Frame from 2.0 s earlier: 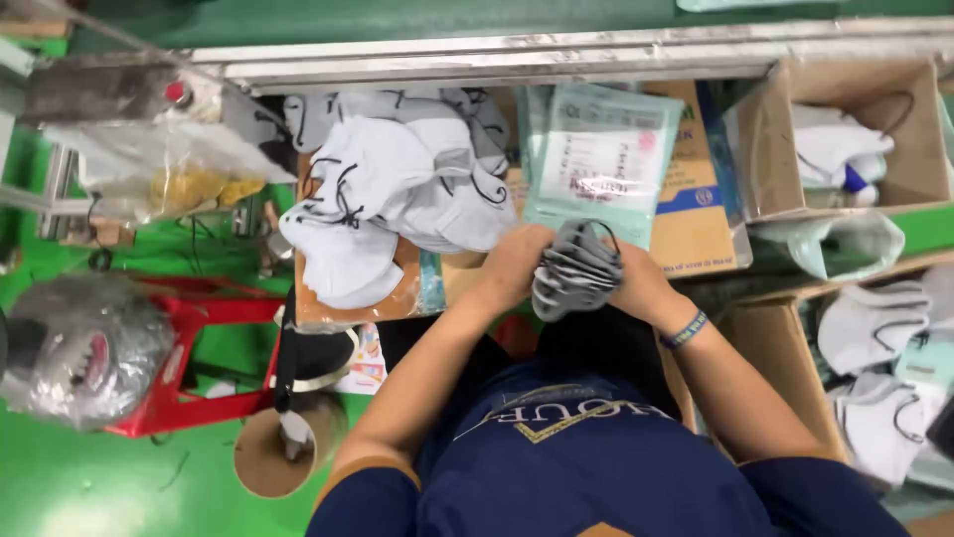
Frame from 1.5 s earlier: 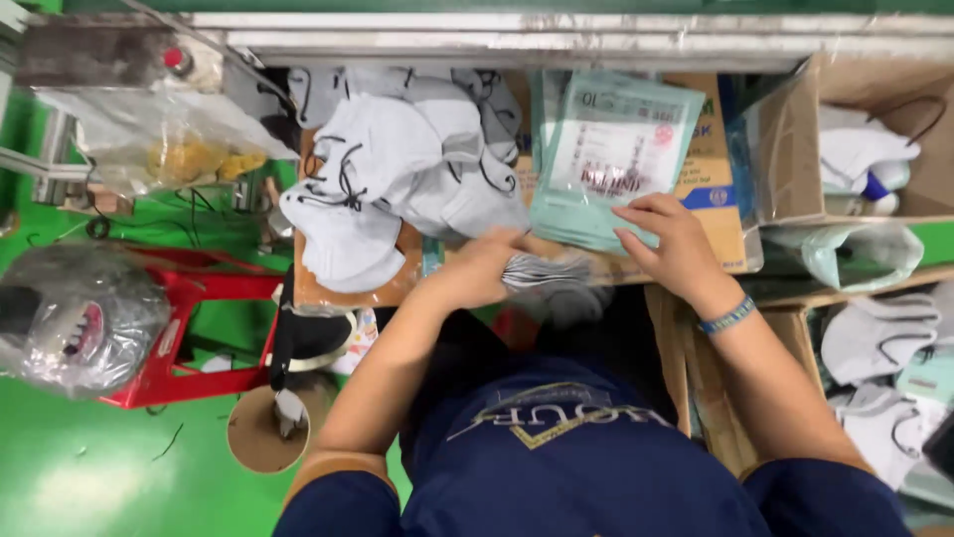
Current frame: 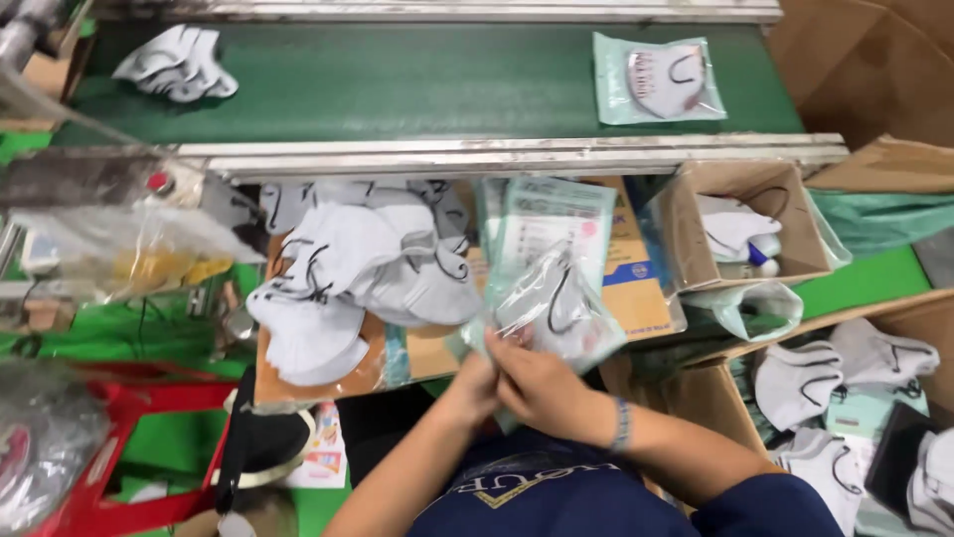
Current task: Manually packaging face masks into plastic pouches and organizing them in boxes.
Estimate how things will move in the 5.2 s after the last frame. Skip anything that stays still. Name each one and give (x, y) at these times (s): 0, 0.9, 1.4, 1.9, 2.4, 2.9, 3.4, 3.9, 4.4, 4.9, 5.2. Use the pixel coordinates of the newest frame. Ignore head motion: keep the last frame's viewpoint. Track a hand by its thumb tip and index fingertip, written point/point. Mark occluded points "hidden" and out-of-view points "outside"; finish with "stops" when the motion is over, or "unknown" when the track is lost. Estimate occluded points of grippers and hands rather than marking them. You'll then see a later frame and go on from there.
stack of grey face masks: (555, 313) (533, 410) (544, 425) (569, 409) (760, 89) stops
mint-green plastic pouch: (546, 321) (530, 404) (538, 419) (551, 405) (742, 95) stops
stack of grey face masks: (179, 66) (179, 66) (179, 66) (179, 66) (179, 66) (179, 66) (289, 65) (474, 126) (537, 299) (537, 346) (537, 344)
left hand: (512, 328)/(531, 326) (520, 396)/(517, 382) (513, 409)/(512, 403) (503, 399)/(491, 392) (452, 328)/(440, 326) (463, 307)/(455, 296) (316, 99)/(310, 48) (464, 150)/(445, 113) (541, 347)/(522, 283) (535, 372)/(516, 312) (514, 346)/(515, 304)
right hand: (512, 371)/(500, 325) (562, 392)/(556, 381) (581, 390)/(571, 380) (597, 358)/(589, 347) (638, 207)/(640, 206) (598, 305)/(593, 297) (625, 320)/(621, 317) (469, 246)/(500, 153) (555, 343)/(546, 296) (554, 342)/(550, 318) (547, 345)/(540, 305)

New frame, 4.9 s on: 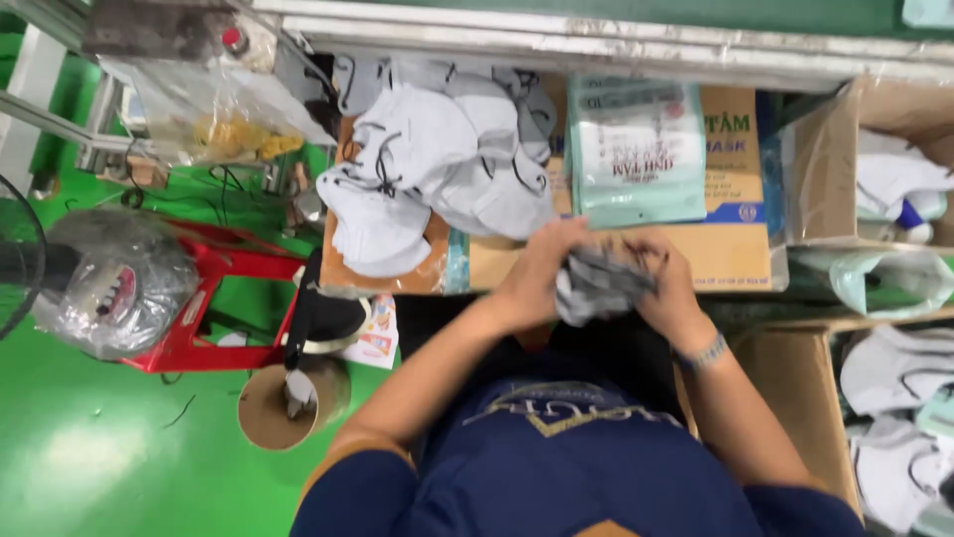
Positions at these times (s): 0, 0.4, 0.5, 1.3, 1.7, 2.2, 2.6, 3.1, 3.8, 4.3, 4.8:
stack of grey face masks: (602, 283) (603, 281) (604, 276) (642, 279) (621, 316) (627, 310) (614, 257) (673, 228) (674, 368) (652, 356) outside
mint-green plastic pouch: (638, 152) (638, 152) (638, 152) (638, 152) (638, 152) (646, 165) (693, 232) (673, 209) (669, 354) (652, 346) outside
left hand: (594, 309)/(587, 242) (575, 278)/(586, 233) (580, 274)/(590, 236) (618, 350)/(618, 249) (607, 312)/(623, 259) (631, 303)/(643, 268) (601, 251)/(616, 226) (600, 243)/(613, 230) (602, 346)/(624, 325) (575, 335)/(591, 323) (584, 247)/(577, 195)
right hand: (619, 281)/(621, 254) (612, 283)/(613, 239) (617, 284)/(608, 246) (623, 317)/(628, 279) (671, 227)/(660, 204) (652, 198)/(638, 186) (688, 233)/(672, 214) (623, 284)/(635, 238) (665, 343)/(666, 326) (675, 341)/(669, 326) outside

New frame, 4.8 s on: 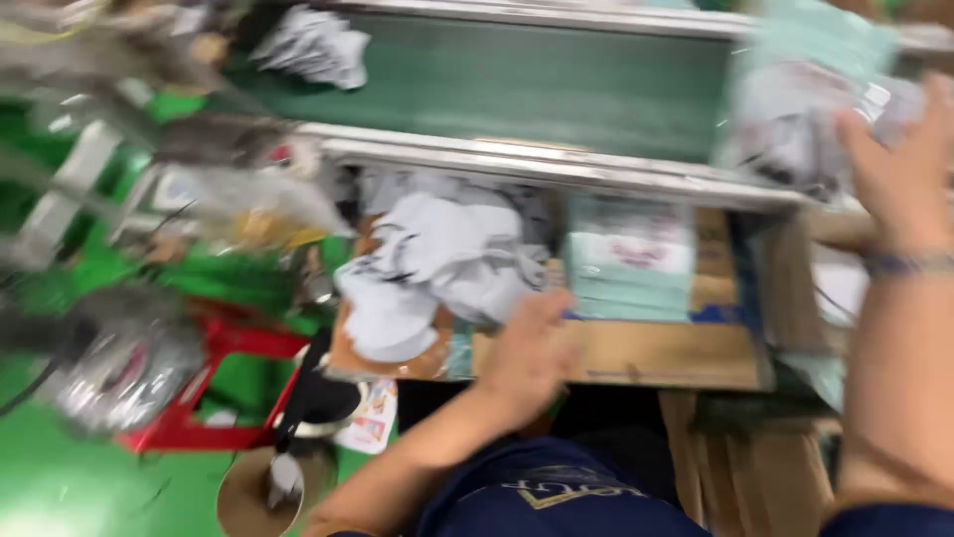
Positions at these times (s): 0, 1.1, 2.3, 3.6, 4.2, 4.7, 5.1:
stack of grey face masks: (794, 131) hidden (892, 90) stops
mint-green plastic pouch: (805, 98) hidden (899, 95) stops
stack of grey face masks: (313, 46) (408, 48) (626, 317) (606, 360) (591, 346) (622, 370) (632, 355)
mint-green plastic pouch: (630, 258) (630, 258) (630, 258) (630, 258) (630, 258) (630, 258) (641, 222)
left hand: (566, 345)/(559, 300) (430, 79)/(426, 36) (610, 356)/(612, 276) (588, 340)/(600, 321) (576, 325)/(593, 311) (600, 360)/(628, 303) (623, 352)/(625, 324)
right hand: (828, 142)/(874, 123) (688, 341)/(682, 338) (632, 342)/(646, 280) (627, 365)/(629, 330) (624, 372)/(623, 337) (651, 284)/(646, 271) (651, 270)/(652, 264)

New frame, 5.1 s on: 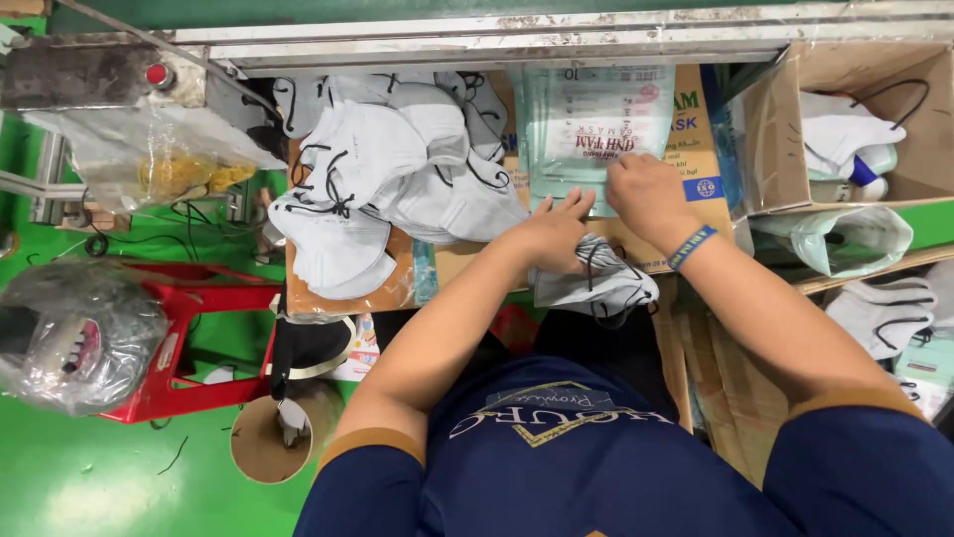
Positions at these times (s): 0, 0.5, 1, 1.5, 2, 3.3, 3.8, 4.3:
stack of grey face masks: (599, 279) (600, 249) (596, 261) (619, 197) (566, 346) (590, 331) (559, 308) (661, 325)
mint-green plastic pouch: (601, 131) (616, 164) (609, 190) (646, 188) (569, 340) (628, 336) (580, 311) (649, 296)
left hand: (590, 276)/(593, 245) (557, 253)/(593, 218) (542, 257)/(577, 215) (570, 225)/(577, 202) (595, 358)/(586, 348) unknown
right hand: (615, 184)/(616, 177) (643, 142)/(620, 142) (663, 197)/(640, 176) (579, 256)/(581, 193) (608, 341)/(597, 295) (683, 392)/(686, 320) (610, 362)/(605, 321) (734, 373)/(728, 321)

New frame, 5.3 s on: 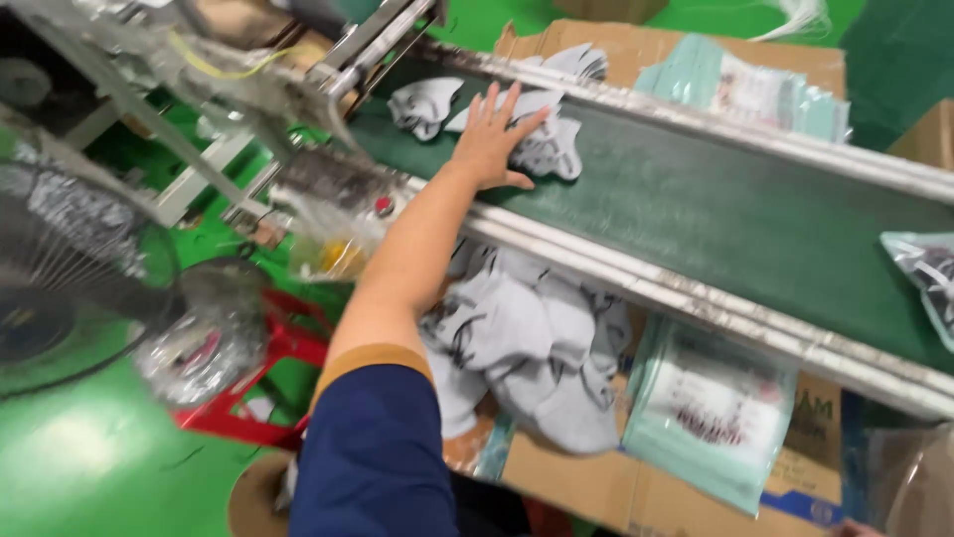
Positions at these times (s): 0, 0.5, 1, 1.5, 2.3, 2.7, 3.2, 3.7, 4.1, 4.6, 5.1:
stack of grey face masks: (529, 134) (607, 132) (692, 510) outside outside (701, 523) outside outside (666, 480) (732, 502) outside
mint-green plastic pouch: (711, 413) (711, 413) (711, 413) (711, 413) (711, 413) (711, 413) (711, 413) (714, 439) (745, 472) (725, 504) outside
left hand: (526, 187)/(546, 116) (601, 129)/(592, 114) outside/(691, 415) outside/(666, 486) (635, 532)/(655, 474) outside/(656, 471) (599, 536)/(650, 488) outside/(669, 502) (637, 469)/(656, 454) (670, 497)/(684, 485) outside
right hand: (898, 480)/(881, 476) (678, 412)/(704, 364) outside/(710, 524) (673, 533)/(681, 489) outside/(673, 506) outside/(673, 518) (710, 501)/(710, 473) (702, 469)/(685, 449) (740, 504)/(730, 468) outside/(656, 513) outside

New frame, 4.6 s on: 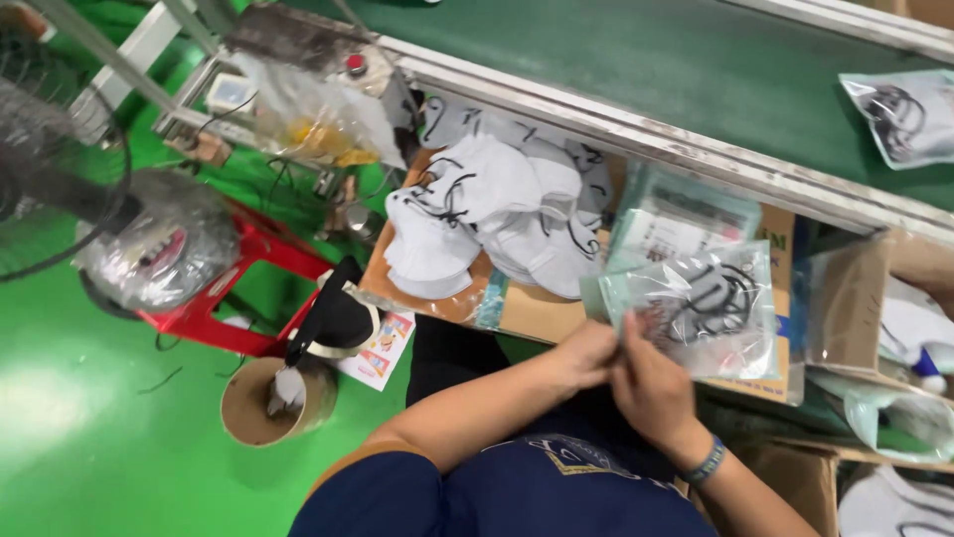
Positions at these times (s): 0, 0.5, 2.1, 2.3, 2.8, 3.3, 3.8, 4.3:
stack of grey face masks: (693, 313) (673, 387) (821, 99) stops
mint-green plastic pouch: (689, 310) (667, 383) (825, 78) stops
stack of grey face masks: outside outside outside outside (725, 235) (664, 290) (638, 331) (604, 406)
left hand: (642, 320)/(653, 311) (656, 395)/(646, 380) outside outside (656, 263)/(669, 150) (626, 329)/(652, 253) (609, 331)/(630, 292) (588, 378)/(617, 363)
right hand: (626, 357)/(637, 312) (675, 389)/(674, 370) (703, 276)/(694, 256) (652, 205)/(653, 178) (707, 292)/(724, 266) (643, 347)/(693, 273) (635, 342)/(644, 309) (649, 344)/(647, 319)

